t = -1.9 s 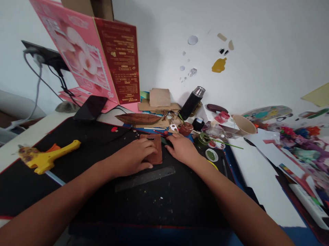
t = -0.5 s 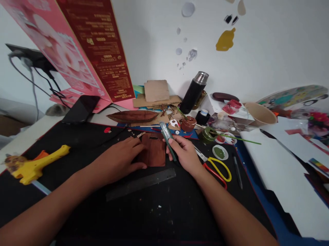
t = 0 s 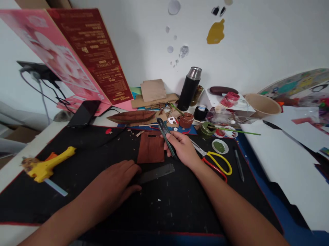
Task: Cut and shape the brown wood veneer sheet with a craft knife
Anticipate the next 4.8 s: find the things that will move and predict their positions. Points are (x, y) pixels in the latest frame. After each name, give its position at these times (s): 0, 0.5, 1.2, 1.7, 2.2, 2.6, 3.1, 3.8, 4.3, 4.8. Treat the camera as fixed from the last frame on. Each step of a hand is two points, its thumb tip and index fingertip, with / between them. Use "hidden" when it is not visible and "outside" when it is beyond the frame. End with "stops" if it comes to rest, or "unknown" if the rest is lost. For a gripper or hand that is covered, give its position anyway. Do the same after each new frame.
green and black craft knife: (166, 136) (165, 137) (164, 138) (163, 139) (163, 139) (164, 139) (163, 138) (175, 133) (171, 136) (168, 136)
clear plastic ruler: (144, 178) (144, 178) (144, 178) (144, 178) (144, 178) (143, 178) (145, 177) (154, 162) stops
left hand: (137, 186)/(139, 178) (139, 135)/(137, 132) (127, 126)/(124, 128) (133, 134)/(130, 131) (133, 139)/(130, 137) (131, 185)/(132, 178) (120, 187)/(137, 180) (135, 166)/(148, 160) stops
right hand: (165, 134)/(164, 141) (165, 134)/(164, 141) (164, 136)/(164, 143) (163, 137)/(164, 145) (163, 136)/(164, 144) (163, 137)/(165, 144) (163, 137)/(164, 144) (174, 128)/(173, 137) (169, 132)/(170, 140) (167, 133)/(167, 140)

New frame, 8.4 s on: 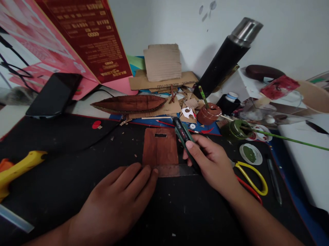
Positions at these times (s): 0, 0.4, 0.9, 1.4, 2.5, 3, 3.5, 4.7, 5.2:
green and black craft knife: (186, 141) (185, 141) (185, 142) (185, 142) (180, 144) (181, 140) (175, 148) (173, 166) (171, 167)
left hand: (137, 189)/(156, 178) (139, 188)/(156, 178) (143, 189)/(156, 177) (143, 189)/(157, 179) (144, 188)/(157, 175) (147, 194)/(160, 175) (162, 196)/(163, 180) (156, 199)/(164, 179) (156, 198)/(164, 178)
right hand: (186, 142)/(184, 150) (185, 142)/(184, 151) (185, 142)/(184, 151) (185, 143)/(185, 153) (182, 150)/(182, 158) (182, 145)/(182, 155) (178, 157)/(180, 165) (184, 173)/(173, 161) (194, 171)/(172, 161)

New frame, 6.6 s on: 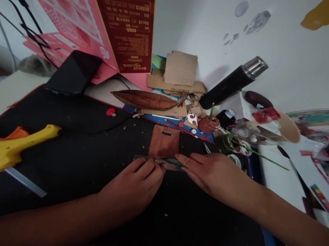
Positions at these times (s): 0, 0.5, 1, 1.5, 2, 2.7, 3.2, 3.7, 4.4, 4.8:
green and black craft knife: (174, 162) (174, 161) (173, 161) (171, 160) (173, 161) (175, 162) (181, 163) (176, 162) stops
right hand: (186, 168)/(176, 158) (185, 167)/(175, 156) (190, 166)/(175, 156) (193, 166)/(175, 156) (195, 166)/(176, 156) (196, 169)/(178, 157) (198, 169)/(184, 159) (193, 168)/(179, 157) (199, 168)/(180, 157) (201, 168)/(181, 158)

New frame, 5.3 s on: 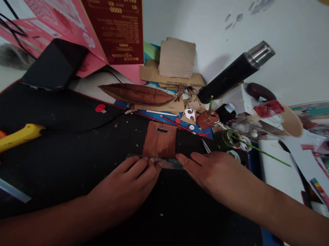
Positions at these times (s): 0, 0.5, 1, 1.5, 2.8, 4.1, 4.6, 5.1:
right hand: (198, 167)/(179, 156) (188, 165)/(178, 156) (189, 165)/(178, 156) (188, 167)/(179, 158) (192, 166)/(177, 157) (185, 164)/(176, 154) (189, 166)/(178, 157) (191, 165)/(177, 156)

